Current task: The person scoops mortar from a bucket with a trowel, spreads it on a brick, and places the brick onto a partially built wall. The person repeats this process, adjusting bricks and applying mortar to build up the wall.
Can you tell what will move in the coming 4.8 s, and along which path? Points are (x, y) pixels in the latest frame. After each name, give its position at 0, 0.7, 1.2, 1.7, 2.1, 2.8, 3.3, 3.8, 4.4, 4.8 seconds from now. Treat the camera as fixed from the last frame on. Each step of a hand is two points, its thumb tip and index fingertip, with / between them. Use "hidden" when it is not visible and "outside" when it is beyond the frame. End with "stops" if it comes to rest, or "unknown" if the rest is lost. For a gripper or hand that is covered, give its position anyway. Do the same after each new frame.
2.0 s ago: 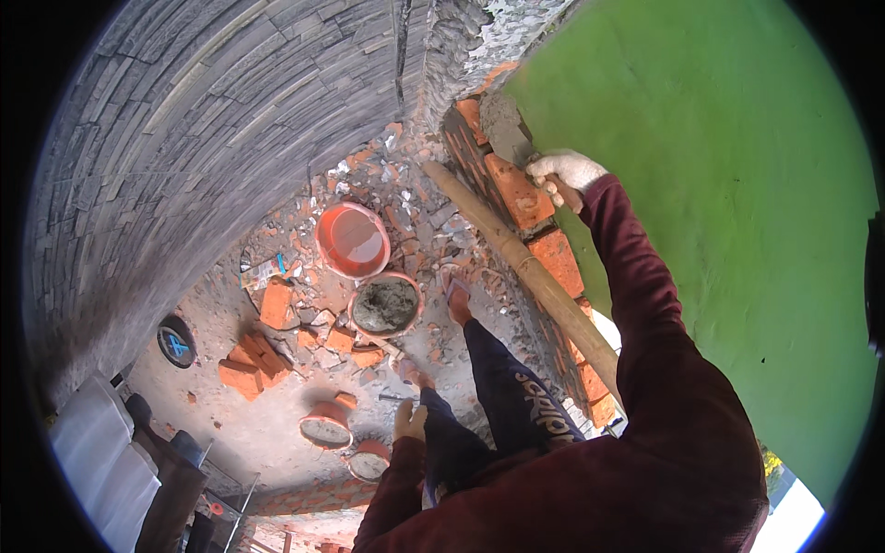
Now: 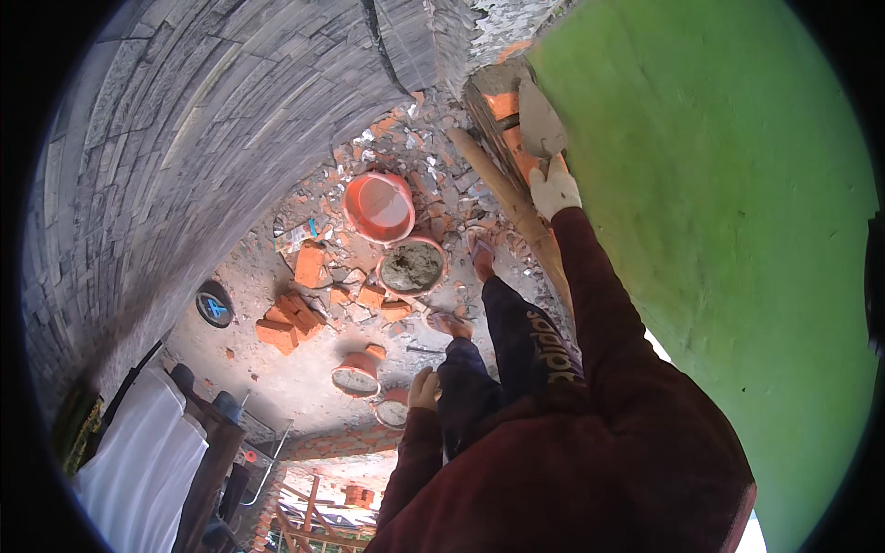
metal trowel with wooden handle: (541, 127) (457, 258) (451, 250) (435, 229) (445, 254) (443, 270) (539, 171) (559, 148) (555, 156) (539, 125)
left hand: (431, 374)/(429, 365) (472, 390)/(451, 376) (453, 380)/(442, 375) (451, 388)/(442, 382) (451, 389)/(441, 383) (437, 386)/(429, 380) (435, 368)/(426, 362) (441, 367)/(431, 362) stops
right hand: (532, 166)/(545, 156) (475, 281)/(485, 272) (480, 266)/(485, 253) (454, 250)/(456, 241) (460, 267)/(462, 267) (460, 292)/(464, 283) (548, 222)/(557, 212) (563, 182)/(580, 181) (569, 185)/(570, 196) (555, 150)/(557, 160)

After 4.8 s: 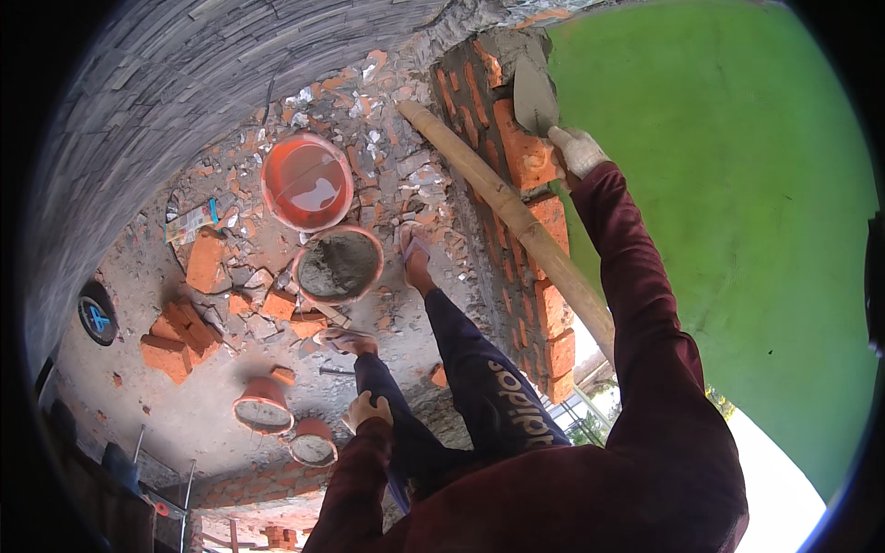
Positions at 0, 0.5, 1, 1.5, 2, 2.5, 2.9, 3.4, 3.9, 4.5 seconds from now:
metal trowel with wooden handle: (536, 104) (549, 143) (550, 142) (497, 54) (570, 145) (414, 247) (359, 253) (339, 273) (357, 268) (565, 228)
left hand: (382, 399)/(369, 393) (385, 397)/(371, 392) (391, 398)/(378, 394) (399, 397)/(387, 393) (396, 399)/(385, 395) (396, 409)/(385, 404) (397, 418)/(388, 412) (388, 424)/(378, 416) (367, 427)/(356, 417) (365, 415)/(353, 405)
right hand: (552, 132)/(547, 145) (560, 179)/(569, 179) (574, 177)/(585, 172) (537, 62)/(533, 58) (592, 177)/(595, 194) (449, 269)/(457, 256) (384, 265)/(384, 261) (349, 293)/(352, 289) (371, 305)/(374, 299) (553, 298)/(566, 276)

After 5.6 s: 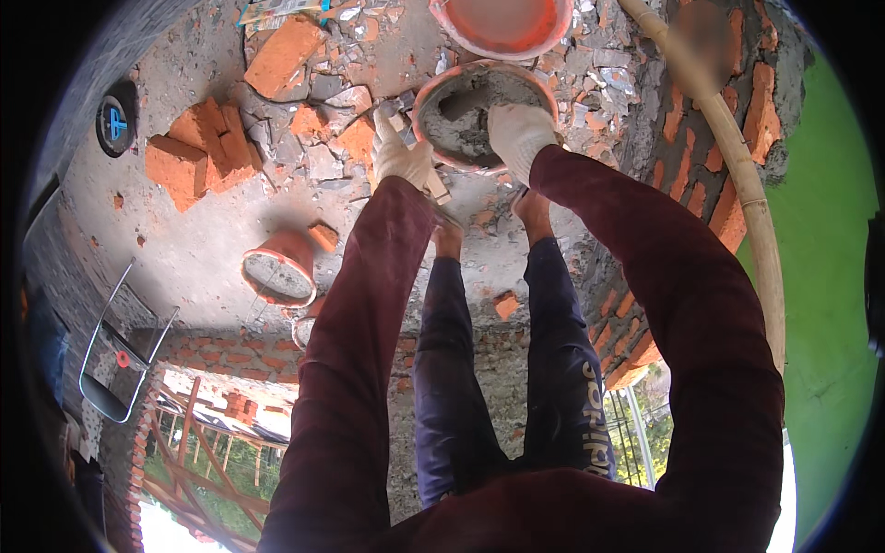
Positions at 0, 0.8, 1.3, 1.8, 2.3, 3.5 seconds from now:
metal trowel with wooden handle: (473, 101) (520, 164) (525, 175) (547, 172) (808, 268) (773, 146)
orange bucket of mortar: (484, 115) (525, 134) (524, 136) (492, 126) stops
left hand: (442, 136)/(394, 103) (484, 181)/(473, 156) (481, 180)/(468, 152) (416, 199)/(397, 183) (427, 313)/(402, 276) (400, 375)/(380, 340)
right hand: (520, 138)/(519, 121) (528, 199)/(531, 191) (541, 216)/(541, 210) (579, 240)/(571, 224) (783, 335)/(786, 328) (762, 119)/(761, 106)

